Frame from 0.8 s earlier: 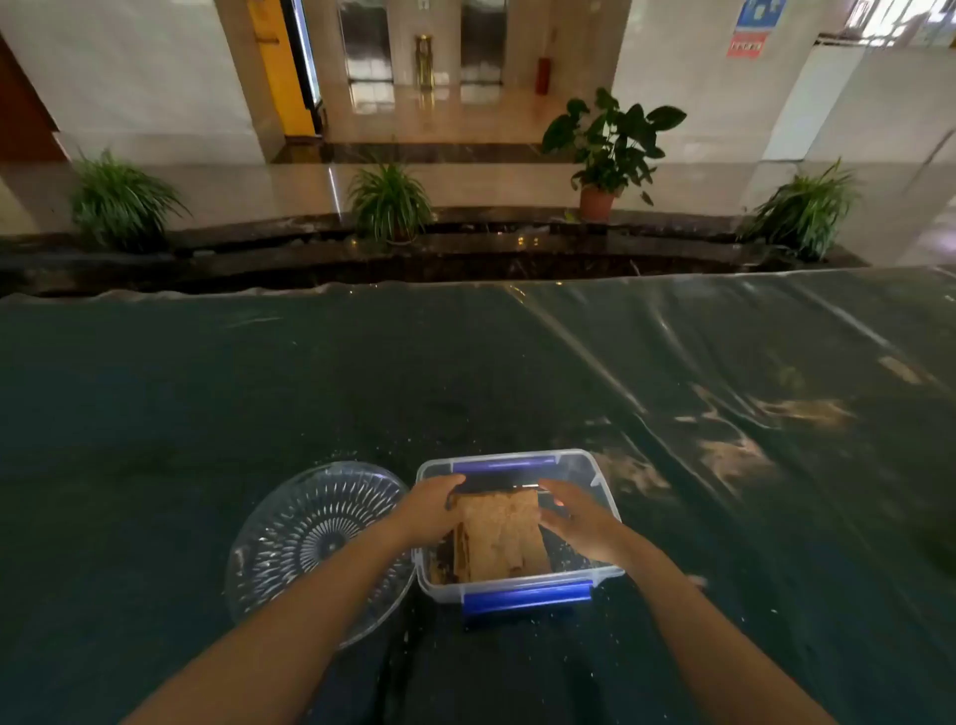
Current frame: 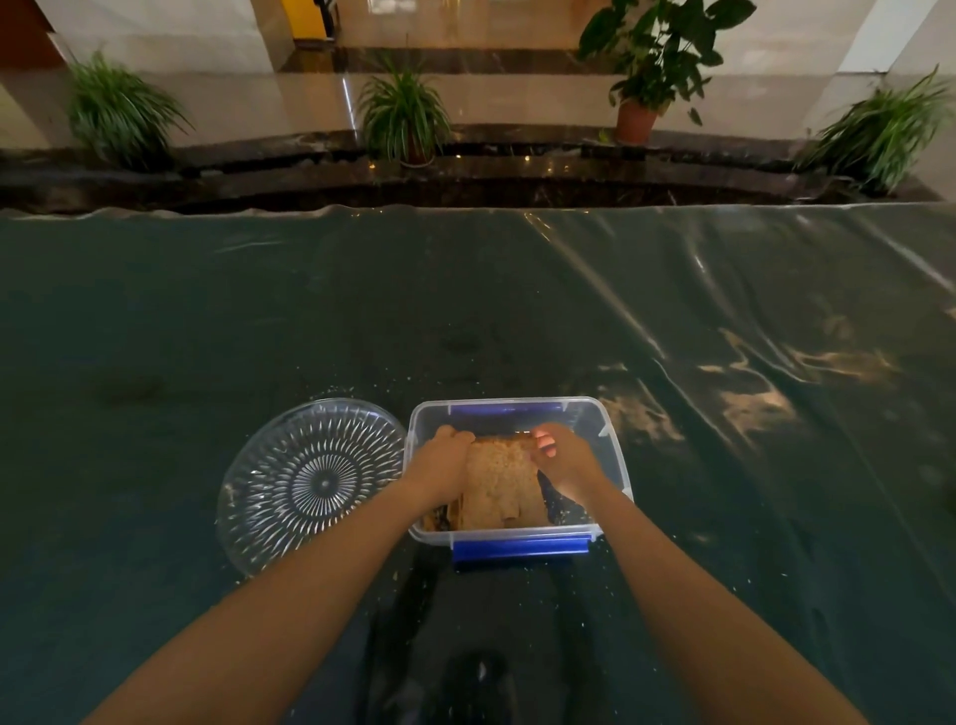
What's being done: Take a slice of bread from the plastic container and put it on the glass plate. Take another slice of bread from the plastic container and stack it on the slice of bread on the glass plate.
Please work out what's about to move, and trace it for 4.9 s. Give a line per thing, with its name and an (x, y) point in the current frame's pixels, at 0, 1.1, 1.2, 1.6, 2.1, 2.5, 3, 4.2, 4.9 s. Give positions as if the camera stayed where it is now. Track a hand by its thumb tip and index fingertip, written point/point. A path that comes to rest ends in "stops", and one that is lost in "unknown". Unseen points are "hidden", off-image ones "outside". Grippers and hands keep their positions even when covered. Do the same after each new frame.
slice of brown bread: (499, 481) (409, 382) (374, 380) (317, 425) (321, 453) stops
slice of brown bread with ragged edge: hidden (474, 473) (474, 473) (474, 473) (474, 473) (474, 473) (474, 473) (495, 480) (422, 399)
left hand: (472, 459)/(477, 442) (365, 374)/(359, 342) (330, 368)/(326, 337) (273, 410)/(267, 388) (278, 426)/(288, 420) (280, 428)/(286, 412) (311, 376)/(317, 373) (472, 451)/(466, 451) (398, 364)/(397, 367)
right hand: (528, 444)/(530, 435) (444, 362)/(450, 335) (413, 360)/(416, 335) (350, 396)/(361, 377) (355, 414)/(358, 408) (355, 425)/(358, 424) (366, 389)/(378, 370) (515, 442)/(523, 450) (450, 366)/(456, 371)

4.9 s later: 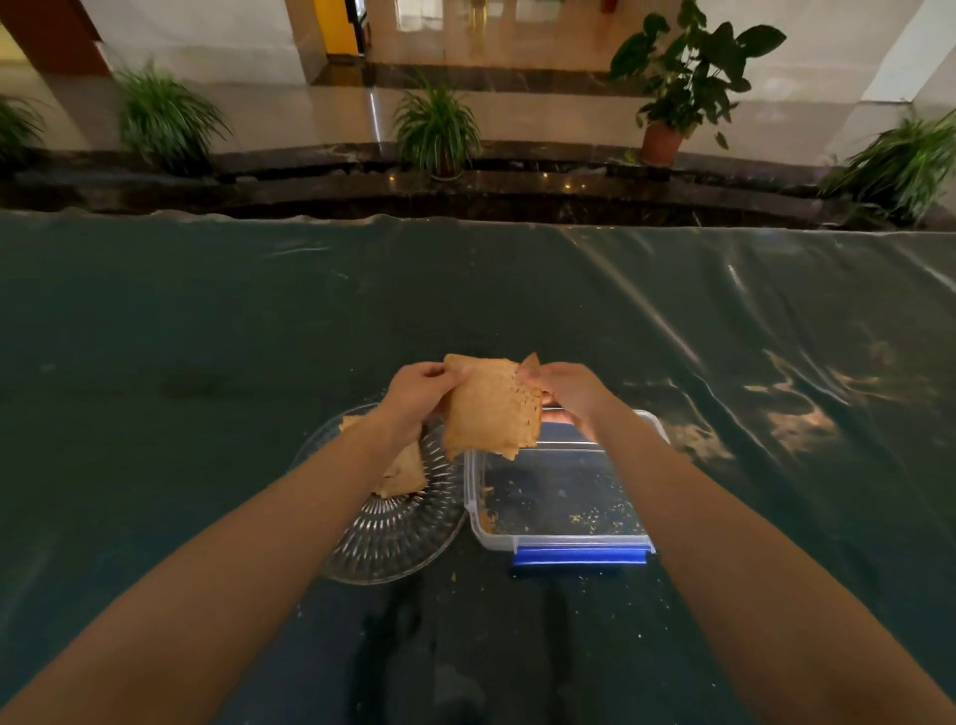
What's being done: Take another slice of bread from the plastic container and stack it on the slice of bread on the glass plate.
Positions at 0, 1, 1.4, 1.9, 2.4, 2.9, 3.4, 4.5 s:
slice of brown bread with ragged edge: (491, 405) (372, 456) (372, 455) (370, 442) (368, 443) (370, 462) (373, 463) (366, 481)
left hand: (466, 370)/(460, 373) (345, 437)/(342, 428) (346, 441)/(347, 437) (349, 439)/(352, 425) (339, 440)/(351, 435) (345, 456)/(349, 452) (344, 455)/(350, 450) (337, 477)/(337, 475)
right hand: (516, 374)/(519, 380) (406, 414)/(414, 436) (393, 436)/(415, 434) (387, 431)/(413, 420) (387, 437)/(412, 430) (387, 446)/(413, 434) (389, 446)/(416, 440) (397, 473)/(412, 457)

